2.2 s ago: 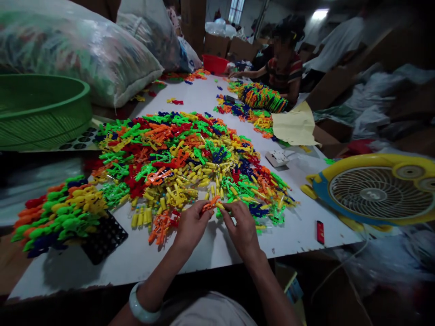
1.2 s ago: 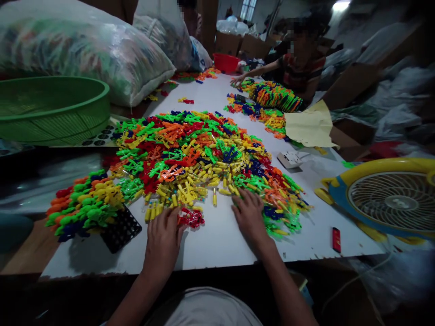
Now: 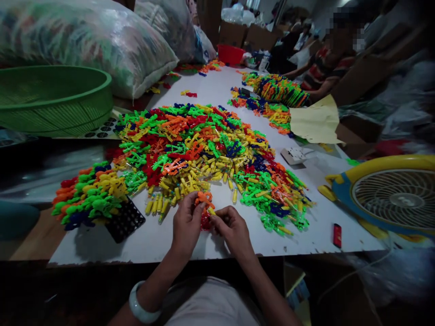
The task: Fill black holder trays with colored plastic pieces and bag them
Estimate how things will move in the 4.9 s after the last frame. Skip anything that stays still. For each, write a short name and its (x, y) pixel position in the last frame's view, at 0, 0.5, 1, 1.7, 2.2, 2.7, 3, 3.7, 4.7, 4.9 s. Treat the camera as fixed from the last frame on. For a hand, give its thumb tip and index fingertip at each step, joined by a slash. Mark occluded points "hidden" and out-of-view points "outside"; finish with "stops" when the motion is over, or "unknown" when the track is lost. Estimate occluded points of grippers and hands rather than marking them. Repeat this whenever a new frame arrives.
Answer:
red plastic figure: (206, 221) (206, 221) (206, 221) (198, 202) (206, 205) (204, 204) (206, 204) (237, 188) hidden hidden
yellow plastic peg: hidden hidden hidden (227, 195) (213, 215) (212, 216) (214, 214) (244, 198) hidden hidden
left hand: (203, 203)/(201, 195) (198, 205)/(195, 198) (203, 200)/(201, 193) (202, 203)/(204, 200) (205, 204)/(206, 200) (203, 205)/(204, 201) (205, 206)/(205, 201) (202, 197)/(203, 191) (191, 186)/(189, 185) (195, 190)/(194, 188)
right hand: (212, 215)/(216, 218) (212, 213)/(211, 220) (216, 212)/(219, 214) (227, 202)/(225, 200) (215, 220)/(214, 224) (216, 217)/(213, 223) (216, 216)/(215, 222) (248, 205)/(249, 205) (207, 196)/(202, 191) (207, 199)/(203, 193)

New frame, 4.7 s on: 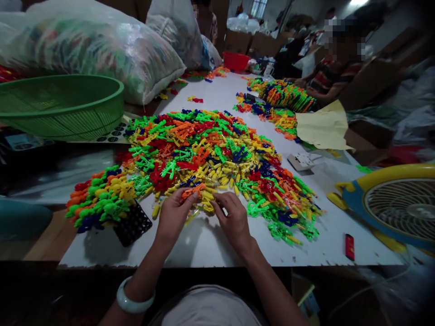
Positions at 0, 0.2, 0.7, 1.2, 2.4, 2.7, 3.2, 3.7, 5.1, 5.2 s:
orange plastic figure: (192, 192) (197, 194) (208, 211) hidden hidden hidden hidden hidden hidden hidden
dark blue plastic figure: (189, 182) (189, 182) (189, 182) (193, 184) (202, 214) (244, 206) hidden hidden hidden hidden
yellow plastic figure: hidden hidden hidden hidden hidden hidden hidden (188, 196) (201, 201) (201, 199)
left hand: (198, 191)/(196, 190) (202, 196)/(201, 193) (210, 213)/(211, 210) (192, 188)/(190, 178) (204, 217)/(205, 219) (214, 219)/(218, 207) (199, 202)/(205, 195) (196, 196)/(188, 193) (199, 203)/(196, 198) (200, 204)/(197, 199)
right hand: (214, 202)/(209, 196) (214, 206)/(210, 199) (225, 210)/(222, 208) (213, 189)/(210, 189) (214, 208)/(208, 206) (262, 203)/(254, 199) (208, 194)/(207, 191) (216, 196)/(217, 189) (213, 201)/(223, 209) (214, 201)/(223, 209)

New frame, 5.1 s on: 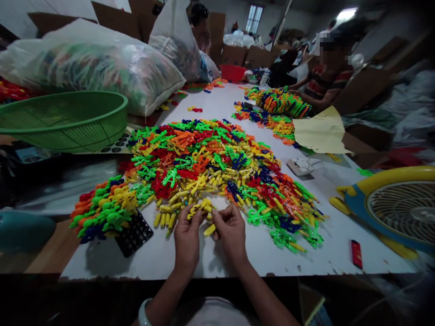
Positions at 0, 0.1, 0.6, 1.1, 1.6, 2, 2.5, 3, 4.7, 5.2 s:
yellow plastic figure: hidden hidden hidden (197, 191) (204, 203) (206, 205) (263, 192) hidden hidden hidden
left hand: (200, 210)/(197, 206) (200, 211)/(198, 206) (199, 195)/(196, 186) (195, 190)/(196, 189) (207, 201)/(207, 204) (207, 208)/(206, 208) (195, 202)/(195, 197) (192, 211)/(197, 203) unknown
right hand: (214, 208)/(224, 216) (214, 209)/(223, 216) (269, 195)/(274, 194) (223, 208)/(221, 210) (219, 218)/(217, 215) (218, 218)/(217, 216) (266, 203)/(269, 199) (208, 210)/(204, 203) unknown

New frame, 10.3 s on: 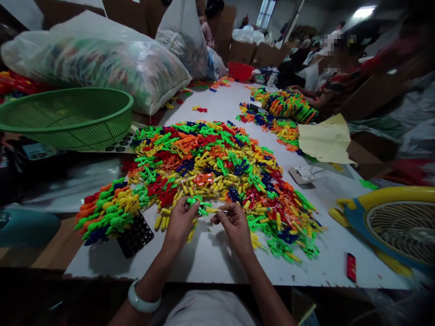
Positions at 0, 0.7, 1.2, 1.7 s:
green plastic figure: (200, 205) hidden hidden (239, 198)

